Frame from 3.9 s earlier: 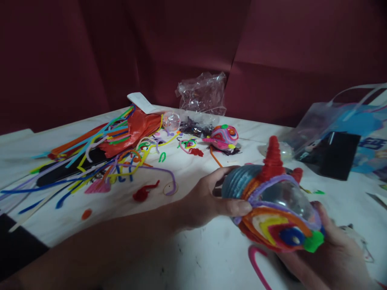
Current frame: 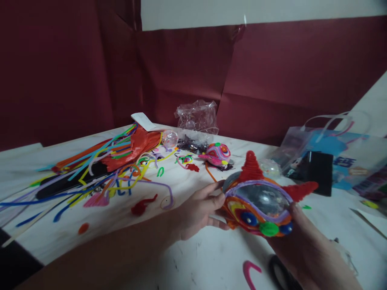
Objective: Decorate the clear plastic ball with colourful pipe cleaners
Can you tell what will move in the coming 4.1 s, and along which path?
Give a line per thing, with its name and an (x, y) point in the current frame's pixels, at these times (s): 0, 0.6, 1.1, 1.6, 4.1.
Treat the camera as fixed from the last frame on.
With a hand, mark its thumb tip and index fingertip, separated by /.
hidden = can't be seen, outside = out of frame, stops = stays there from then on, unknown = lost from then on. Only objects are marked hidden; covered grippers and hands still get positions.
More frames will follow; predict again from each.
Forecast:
clear plastic ball decorated with pipe cleaners and red horns: (259, 203) (246, 213) (242, 209) (237, 206) (201, 184)
left hand: (228, 195)/(233, 186) (226, 198)/(237, 193) (225, 197)/(233, 193) (221, 190)/(231, 191) (190, 178)/(194, 182)
right hand: (287, 198)/(264, 187) (273, 205)/(255, 193) (259, 209)/(247, 200) (257, 206)/(244, 196) (284, 256)/(275, 250)

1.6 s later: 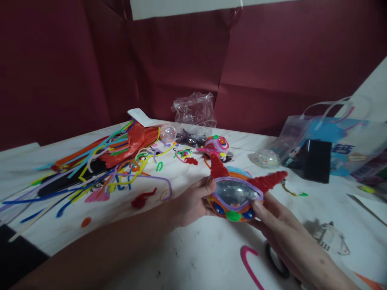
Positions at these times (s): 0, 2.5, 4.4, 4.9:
clear plastic ball decorated with pipe cleaners and red horns: (233, 194) (198, 175) (220, 211) (217, 212)
left hand: (217, 180)/(228, 181) (187, 170)/(191, 174) (200, 233)/(209, 180) (198, 235)/(206, 178)
right hand: (253, 193)/(240, 185) (279, 239)/(270, 234) (236, 206)/(225, 191) (233, 209)/(225, 194)

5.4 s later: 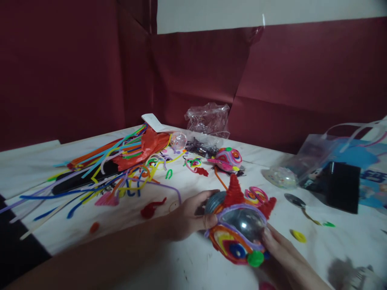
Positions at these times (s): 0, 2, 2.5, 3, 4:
clear plastic ball decorated with pipe cleaners and red horns: (239, 228) (228, 217) (226, 219) (231, 229) (230, 226)
left hand: (220, 219)/(225, 196) (234, 230)/(222, 197) (235, 235)/(217, 199) (244, 257)/(224, 210) (235, 261)/(218, 200)

